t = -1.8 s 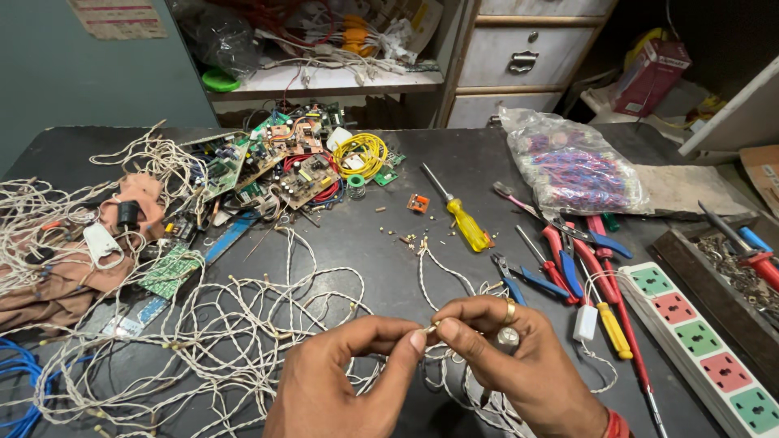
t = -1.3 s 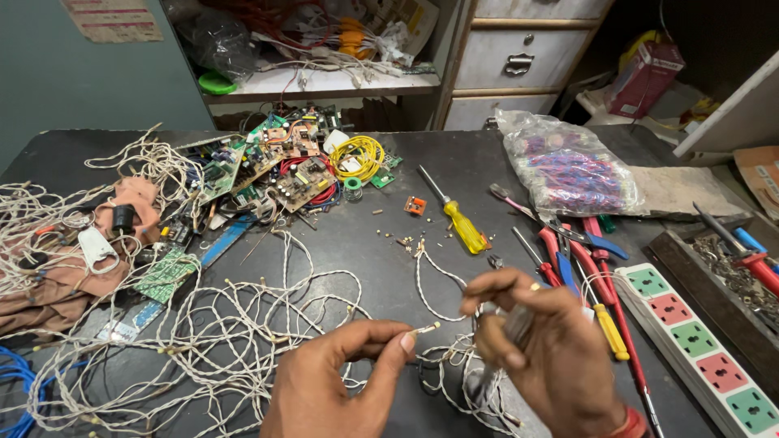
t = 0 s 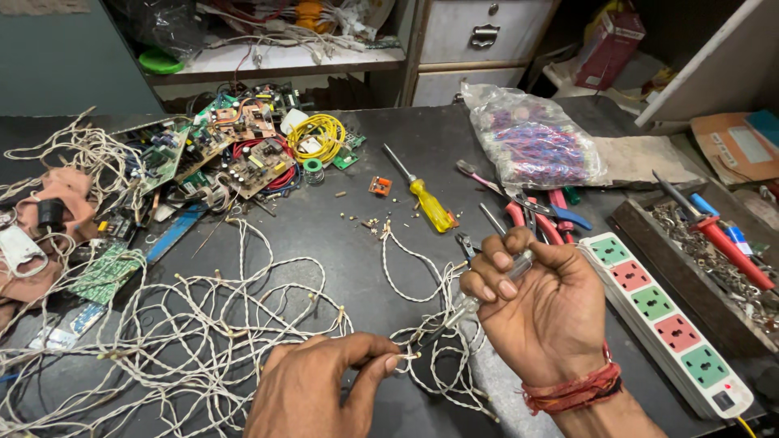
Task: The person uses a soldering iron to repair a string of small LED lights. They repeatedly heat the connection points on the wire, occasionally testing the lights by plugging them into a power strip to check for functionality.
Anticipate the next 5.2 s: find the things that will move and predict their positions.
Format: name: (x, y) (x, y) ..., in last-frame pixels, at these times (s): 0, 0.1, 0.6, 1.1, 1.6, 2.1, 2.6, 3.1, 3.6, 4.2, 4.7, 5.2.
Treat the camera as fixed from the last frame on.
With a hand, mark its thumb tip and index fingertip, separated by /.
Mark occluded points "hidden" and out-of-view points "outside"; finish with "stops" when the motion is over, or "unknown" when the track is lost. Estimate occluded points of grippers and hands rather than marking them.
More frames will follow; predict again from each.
white twisted LED light string: (403, 356) (404, 355) (404, 357) (401, 353) (401, 353) (404, 356) (404, 358) (403, 357) (403, 358) (403, 359) (402, 356) (370, 301)
clear-handled tester screwdriver: (484, 292) (486, 291) (487, 289) (489, 285) (488, 285) (488, 288) (485, 288) (484, 287) (486, 286) (486, 287) (484, 289) (470, 309)
left hand: (390, 366)/(390, 361) (390, 365)/(391, 359) (388, 367)/(387, 357) (384, 362)/(386, 354) (383, 363)/(386, 356) (387, 366)/(389, 357) (384, 369)/(389, 355) (385, 367)/(391, 355) (385, 368)/(389, 356) (385, 368)/(390, 355) (383, 365)/(385, 353) (350, 315)/(351, 293)
right hand: (541, 240)/(520, 247) (540, 240)/(520, 247) (539, 240)/(518, 249) (544, 235)/(523, 244) (542, 237)/(519, 248) (540, 238)/(519, 247) (536, 237)/(515, 249) (534, 238)/(513, 247) (536, 235)/(516, 246) (535, 236)/(518, 250) (535, 236)/(519, 251) (433, 310)/(445, 317)

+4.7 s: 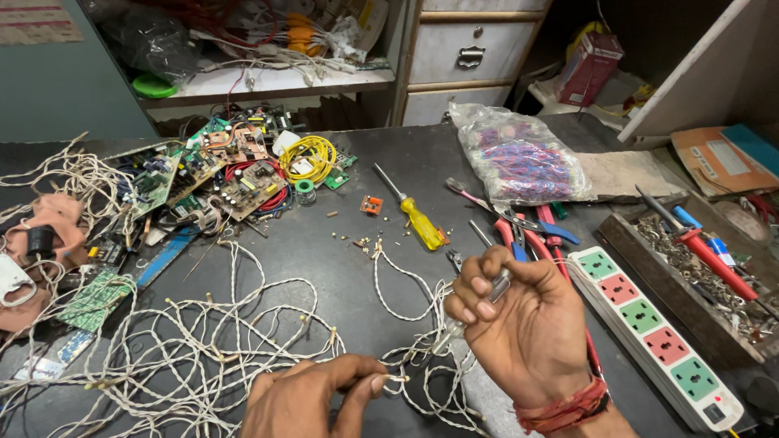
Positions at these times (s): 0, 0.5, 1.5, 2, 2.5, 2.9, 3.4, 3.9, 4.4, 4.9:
white twisted LED light string: (393, 378) (359, 324) (362, 324) (368, 324) (369, 325) stops
clear-handled tester screwdriver: (470, 310) (457, 330) stops
left hand: (374, 388)/(376, 376) (338, 339)/(339, 317) (343, 337)/(344, 317) (346, 337)/(347, 318) (350, 339)/(351, 327) stops
right hand: (518, 258)/(502, 273) (421, 332)/(434, 339) (413, 326)/(413, 327) (398, 324)/(391, 326) (394, 325)/(387, 327) (401, 323)/(396, 328) (398, 324)/(394, 329) (400, 319)/(396, 326) (398, 320)/(395, 326) (399, 326)/(393, 325)

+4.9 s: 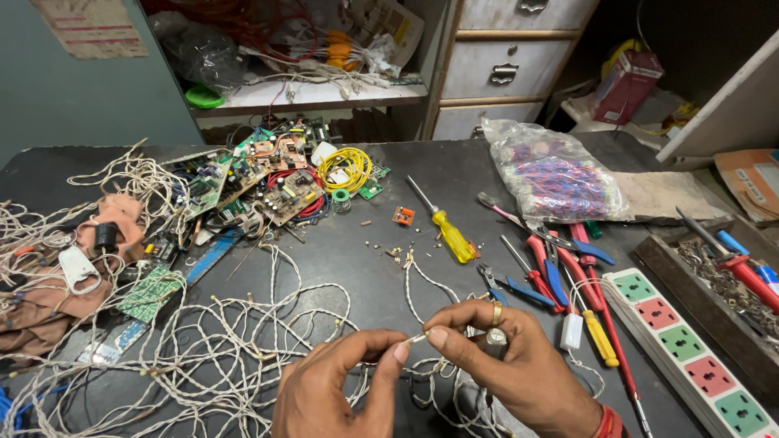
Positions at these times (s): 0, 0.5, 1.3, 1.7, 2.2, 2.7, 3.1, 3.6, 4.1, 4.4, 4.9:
left hand: (399, 351)/(397, 339) (401, 351)/(400, 341) (404, 354)/(406, 355) (405, 355)/(404, 350) (406, 352)/(405, 347) (405, 354)/(404, 344) (404, 352)/(403, 347) (404, 352)/(403, 346) (401, 349)/(403, 345) (401, 343)/(404, 336) (399, 338)/(400, 335)

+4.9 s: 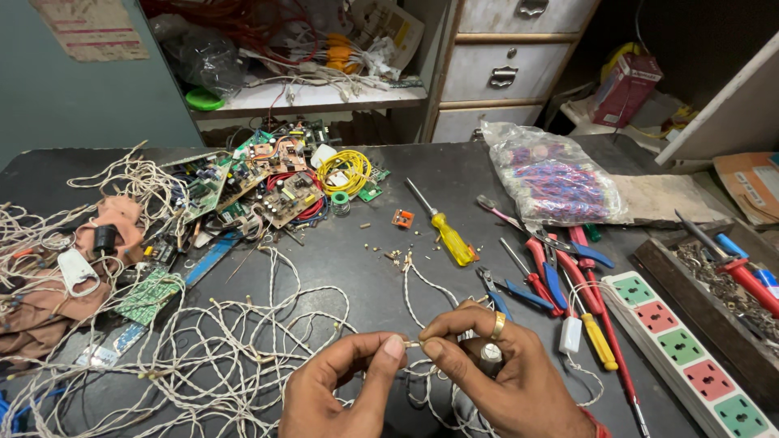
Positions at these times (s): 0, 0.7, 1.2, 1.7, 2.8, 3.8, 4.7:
right hand: (436, 353)/(430, 341) (433, 357)/(428, 344) (435, 352)/(430, 343) (437, 348)/(431, 341) (433, 353)/(430, 343) (436, 348)/(431, 342) (445, 352)/(448, 348)

